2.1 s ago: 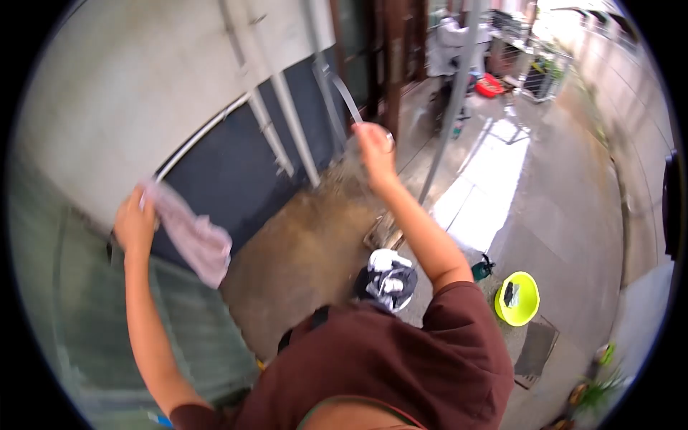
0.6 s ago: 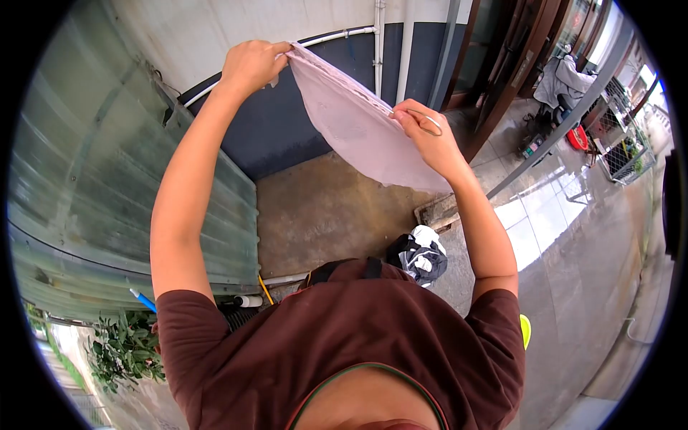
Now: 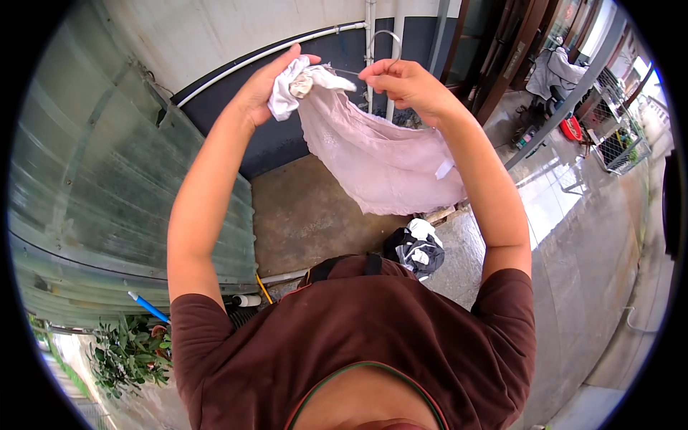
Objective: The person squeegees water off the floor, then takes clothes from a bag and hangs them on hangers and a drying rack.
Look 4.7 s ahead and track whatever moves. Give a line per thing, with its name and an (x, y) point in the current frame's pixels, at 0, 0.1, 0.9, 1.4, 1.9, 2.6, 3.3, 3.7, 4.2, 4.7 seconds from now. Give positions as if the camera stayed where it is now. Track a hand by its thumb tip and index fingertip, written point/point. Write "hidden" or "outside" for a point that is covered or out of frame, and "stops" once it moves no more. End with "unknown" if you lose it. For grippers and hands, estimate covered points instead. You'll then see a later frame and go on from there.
pale pink underwear: (378, 163) (380, 160) (403, 160) (390, 170) (368, 191) (382, 179) (389, 174) (399, 176) (389, 186) (389, 175)
metal wire hanger: (371, 81) (372, 78) (381, 78) (363, 82) (344, 90) (360, 78) (383, 72) (383, 79) (361, 88) (375, 70)
off-white crumpled sock: (320, 80) (326, 85) (362, 109) (354, 137) (346, 158) (346, 155) (365, 143) (375, 150) (359, 159) (355, 149)
white sock: (284, 95) (296, 103) (326, 136) (324, 145) (325, 142) (322, 124) (331, 112) (328, 100) (354, 114) (332, 114)
left hand: (296, 44)/(321, 61) (310, 53)/(336, 62) (353, 109)/(355, 98) (353, 114)/(361, 115) (361, 121)/(362, 120) (330, 90)/(339, 95) (302, 126)/(307, 124) (296, 100)/(297, 102) (350, 92)/(350, 94) (327, 103)/(322, 112)
right hand: (369, 82)/(363, 76) (357, 81)/(355, 76) (370, 80)/(358, 73) (371, 82)/(354, 80) (353, 89)/(339, 93) (359, 79)/(349, 80) (387, 74)/(387, 72) (375, 86)/(369, 75) (364, 92)/(350, 88) (388, 76)/(367, 70)

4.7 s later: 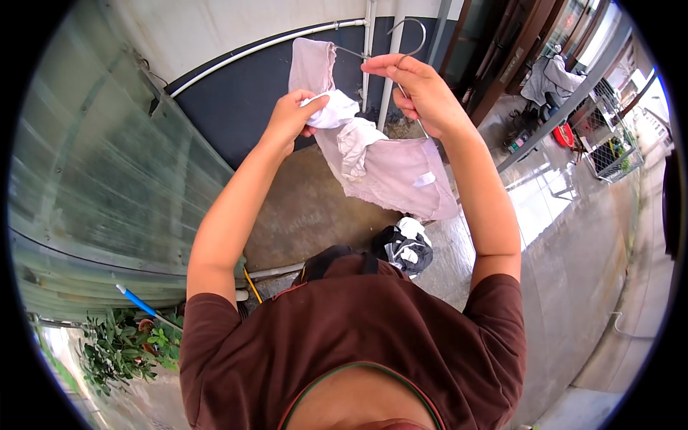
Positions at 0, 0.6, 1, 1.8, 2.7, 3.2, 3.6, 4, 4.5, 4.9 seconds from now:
pale pink underwear: (389, 172) (387, 153) (388, 145) (306, 11) hidden hidden hidden hidden hidden hidden
metal wire hanger: (381, 67) (359, 38) (330, 30) hidden hidden hidden hidden hidden hidden hidden
off-white crumpled sock: (356, 145) (343, 128) (331, 127) (203, 20) hidden hidden hidden hidden hidden hidden
white sock: (332, 109) (309, 105) (288, 106) (176, 36) hidden hidden hidden hidden hidden hidden
left hand: (328, 98)/(322, 106) (299, 98)/(297, 109) (257, 51)/(250, 24) outside (107, 134)/(108, 127) unknown
right hand: (393, 74)/(372, 66) (368, 37)/(344, 36) (339, 26)/(314, 32) unknown

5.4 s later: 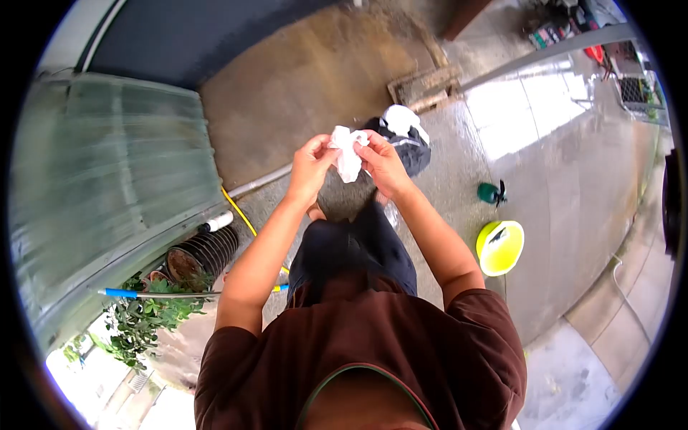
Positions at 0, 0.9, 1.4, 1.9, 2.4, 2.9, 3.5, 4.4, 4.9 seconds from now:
white sock: (346, 152) (38, 261) hidden hidden hidden hidden hidden hidden hidden
right hand: (357, 146)/(352, 137) (51, 285)/(38, 245) unknown

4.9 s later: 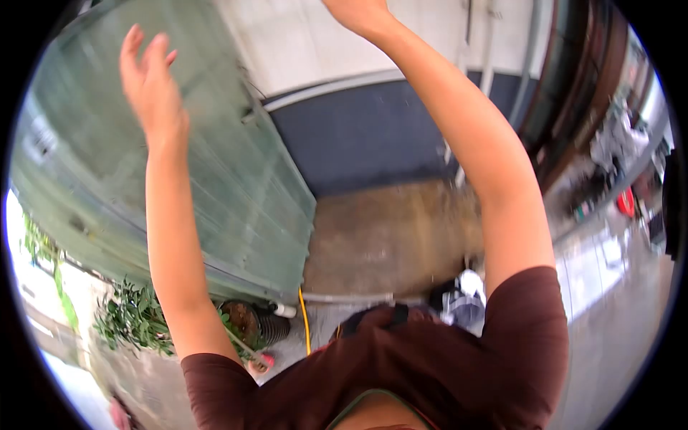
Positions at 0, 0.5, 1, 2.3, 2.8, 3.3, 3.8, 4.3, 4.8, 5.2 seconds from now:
white T-shirt: (470, 284) (470, 284) (470, 284) (470, 284) (470, 284) (470, 284) (484, 289) (511, 321) (471, 292) (483, 249)
left hand: (161, 35)/(143, 27) (338, 285)/(340, 280) (381, 323)/(378, 323) (463, 308)/(462, 306) (462, 311)/(461, 307) (464, 291)/(464, 280) (490, 296)/(489, 294) (513, 303)/(516, 298) (452, 262)/(454, 265) (400, 210)/(406, 212)
right hand: outside (467, 282)/(472, 282) (453, 321)/(465, 307) (468, 326)/(469, 316) (465, 317)/(470, 312) (461, 309)/(468, 308) (459, 311)/(462, 314) (466, 308)/(473, 309) (495, 302)/(490, 299) (534, 252)/(532, 241)

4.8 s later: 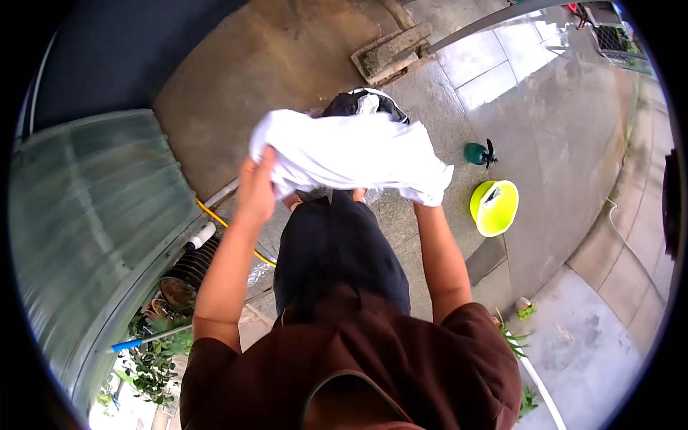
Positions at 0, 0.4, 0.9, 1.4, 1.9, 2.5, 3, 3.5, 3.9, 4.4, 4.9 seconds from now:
white T-shirt: (353, 154) (255, 193) hidden hidden hidden (104, 390) (78, 354) (77, 341) (100, 346) (95, 330) (46, 285)
left hand: (266, 145)/(282, 140) (85, 194)/(103, 168) unknown
right hand: (410, 143)/(402, 133) (487, 101)/(468, 52) unknown

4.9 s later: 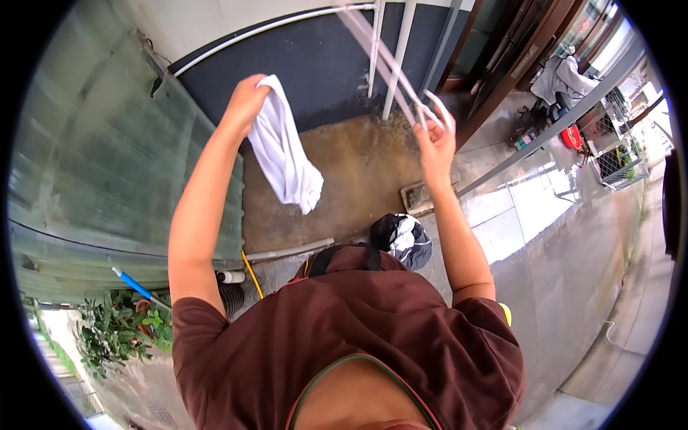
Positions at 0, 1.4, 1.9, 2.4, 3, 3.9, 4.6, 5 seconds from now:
white T-shirt: (284, 148) (410, 97) (314, 154) (283, 148) (321, 153) (308, 172) (314, 131) (355, 147)
pale pink plastic hanger: (389, 67) (340, 75) (468, 150) (464, 179) (355, 120) (388, 129) (352, 173) (379, 114)
left hand: (268, 86)/(276, 86) (353, 196)/(359, 176) (257, 112)/(280, 111) (209, 85)/(251, 76) (316, 134)/(323, 124) (281, 112)/(293, 121) (342, 133)/(346, 125) (307, 145)/(312, 136)
right hand: (419, 125)/(435, 107) (431, 55)/(412, 42) (453, 141)/(454, 146) (443, 175)/(445, 173) (356, 121)/(354, 120) (392, 125)/(389, 125) (352, 134)/(344, 142) (407, 83)/(403, 90)

